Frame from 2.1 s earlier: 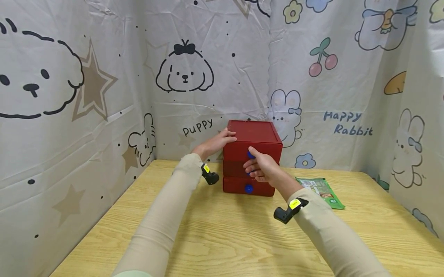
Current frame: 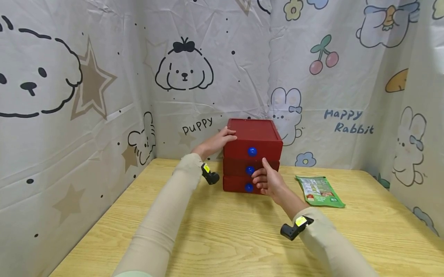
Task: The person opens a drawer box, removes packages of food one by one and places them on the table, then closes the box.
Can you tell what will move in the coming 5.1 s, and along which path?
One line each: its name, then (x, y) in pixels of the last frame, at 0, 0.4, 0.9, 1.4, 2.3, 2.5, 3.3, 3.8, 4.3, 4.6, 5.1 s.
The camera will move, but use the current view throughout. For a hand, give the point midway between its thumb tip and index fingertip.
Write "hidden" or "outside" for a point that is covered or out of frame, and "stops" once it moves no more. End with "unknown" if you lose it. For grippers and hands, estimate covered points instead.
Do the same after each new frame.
right hand: (257, 166) (246, 168) (244, 170) (244, 170) (244, 172) (244, 172) (244, 175) (244, 176) stops

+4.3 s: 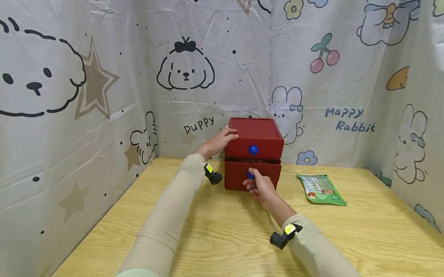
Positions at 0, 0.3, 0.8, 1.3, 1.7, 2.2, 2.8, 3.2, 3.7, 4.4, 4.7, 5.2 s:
red drawer with blue knob: (252, 171) (252, 172) (252, 173) (252, 174) (252, 174) (252, 175) (253, 176) (253, 177) (254, 178) (254, 181) (255, 182) (255, 185)
right hand: (245, 175) (245, 176) (246, 177) (246, 178) (246, 179) (246, 180) (247, 183) (247, 185) (248, 188) (248, 192) (248, 194) (249, 197)

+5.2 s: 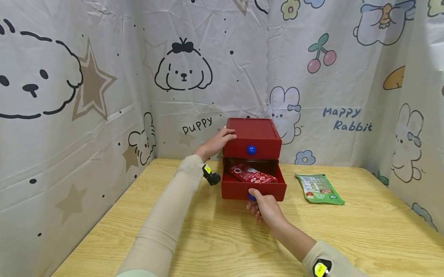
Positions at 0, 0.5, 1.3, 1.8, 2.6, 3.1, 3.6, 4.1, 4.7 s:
red spouted food pouch: (252, 175) (252, 175) (252, 175) (252, 175) (252, 175) (252, 175) (238, 172) (240, 170) (244, 166)
right hand: (247, 197) (246, 199) (248, 211) (251, 186) (240, 173) (235, 172) (240, 177) (240, 176) (242, 172)

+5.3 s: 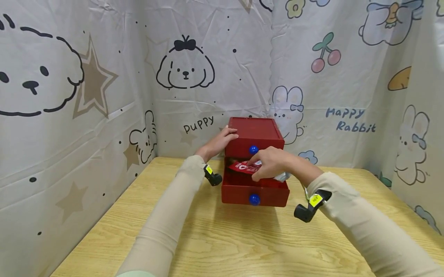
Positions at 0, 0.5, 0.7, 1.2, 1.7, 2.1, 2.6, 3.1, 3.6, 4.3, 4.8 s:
red spouted food pouch: (257, 169) (270, 170) (280, 171) (307, 171) (328, 165) (345, 161) (355, 161) (359, 169) (361, 186) (360, 192) (359, 191)
right hand: (249, 171) (261, 172) (268, 171) (288, 170) (309, 164) (327, 159) (340, 159) (351, 168) (353, 186) (353, 189) (352, 190)

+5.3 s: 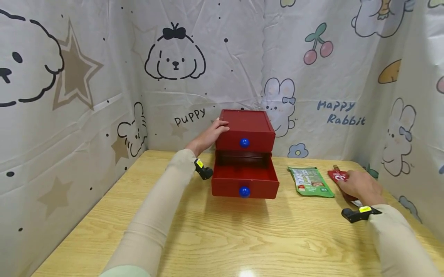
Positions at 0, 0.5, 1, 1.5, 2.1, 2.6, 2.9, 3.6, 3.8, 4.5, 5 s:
right hand: (341, 179) (329, 166) (312, 157) (294, 156) (280, 162) (255, 166) (239, 173) (226, 203) (231, 202) (239, 193) (241, 189)

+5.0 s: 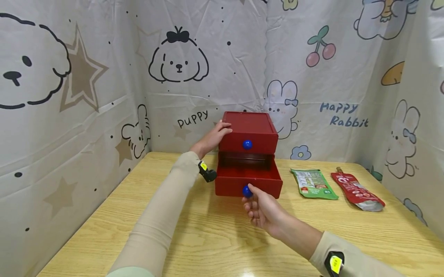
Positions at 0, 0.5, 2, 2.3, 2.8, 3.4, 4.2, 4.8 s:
red drawer with blue knob: (248, 179) (249, 175) (247, 170) (247, 170) (246, 166) (246, 163) stops
right hand: (244, 190) (245, 185) (244, 177) (243, 176) (242, 171) (242, 167) (243, 164) (246, 169)

